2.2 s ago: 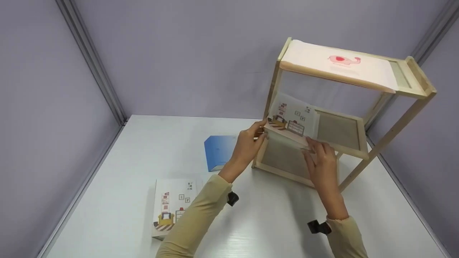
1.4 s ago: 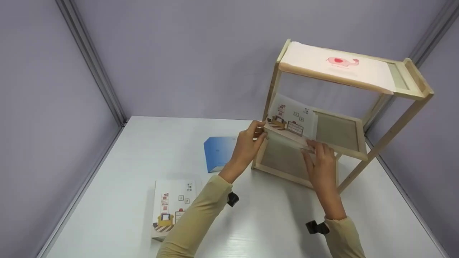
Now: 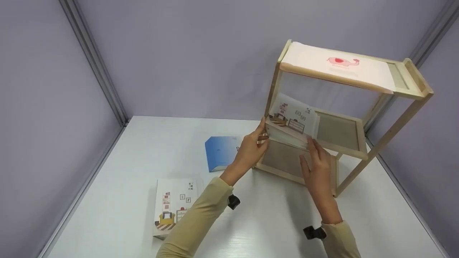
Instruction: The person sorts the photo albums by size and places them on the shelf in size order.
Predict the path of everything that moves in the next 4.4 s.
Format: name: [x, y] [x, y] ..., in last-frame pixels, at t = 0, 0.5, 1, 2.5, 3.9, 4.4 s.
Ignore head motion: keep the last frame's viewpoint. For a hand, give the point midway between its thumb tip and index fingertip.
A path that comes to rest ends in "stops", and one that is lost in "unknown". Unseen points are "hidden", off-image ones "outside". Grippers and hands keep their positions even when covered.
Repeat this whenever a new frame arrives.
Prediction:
left hand: [267, 128] [267, 130] [267, 137] [264, 151] [259, 162] [257, 165]
right hand: [304, 146] [303, 152] [303, 157] [283, 169] [276, 176] [273, 178]

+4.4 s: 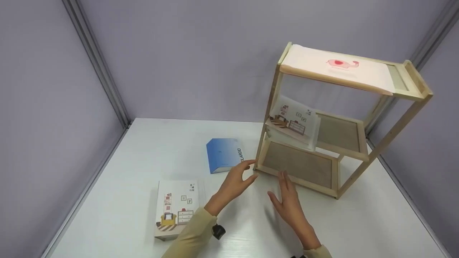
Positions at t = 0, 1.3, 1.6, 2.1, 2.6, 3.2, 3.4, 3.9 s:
left hand: [258, 166] [251, 171] [250, 172] [247, 173] [243, 174] [239, 177] [237, 177] [235, 179]
right hand: [274, 180] [268, 184] [267, 185] [264, 187] [260, 188] [256, 190] [254, 191] unknown

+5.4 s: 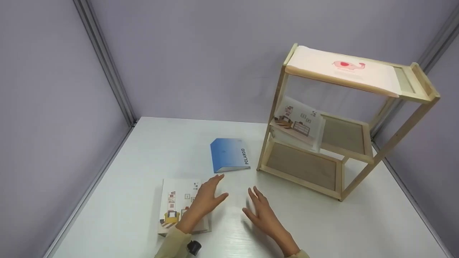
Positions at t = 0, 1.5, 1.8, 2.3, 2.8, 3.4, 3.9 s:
left hand: [226, 182] [214, 184] [210, 186] [203, 187] [197, 188] [189, 189] [181, 189]
right hand: [246, 197] [237, 202] [234, 203] [231, 204] [228, 205] [225, 205] [221, 205]

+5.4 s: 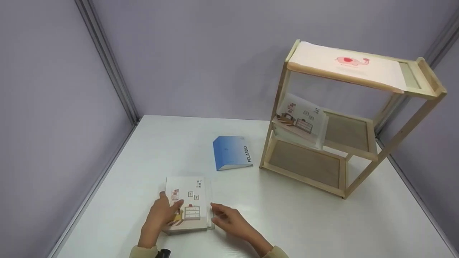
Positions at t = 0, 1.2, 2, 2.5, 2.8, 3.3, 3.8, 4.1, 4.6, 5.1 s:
white illustrated photo album: [187, 203] [191, 201] [196, 201] [200, 201] [202, 199] [205, 195] [209, 191] [210, 189] [214, 186] [217, 184]
left hand: [174, 195] [177, 194] [185, 194] [191, 195] [193, 196] [196, 197] [199, 196] [199, 196] [202, 194] [205, 192]
right hand: [212, 209] [214, 207] [216, 206] [216, 206] [216, 204] [222, 201] [226, 198] [228, 197] [231, 195] [235, 193]

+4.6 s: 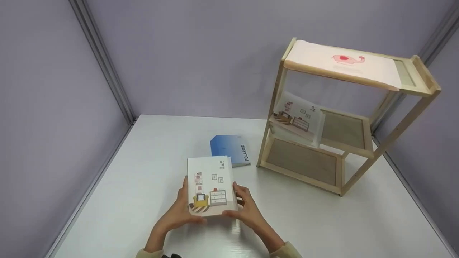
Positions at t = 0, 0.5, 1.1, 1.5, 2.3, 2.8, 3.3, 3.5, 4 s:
white illustrated photo album: [212, 186] [215, 183] [218, 181] [220, 180] [226, 179] [230, 177] [235, 176] [237, 175] [241, 173]
left hand: [200, 193] [202, 191] [206, 189] [208, 189] [213, 188] [217, 187] [221, 185] [223, 185] [226, 183]
right hand: [229, 194] [233, 192] [236, 190] [238, 190] [243, 189] [247, 189] [252, 187] [254, 187] [259, 186]

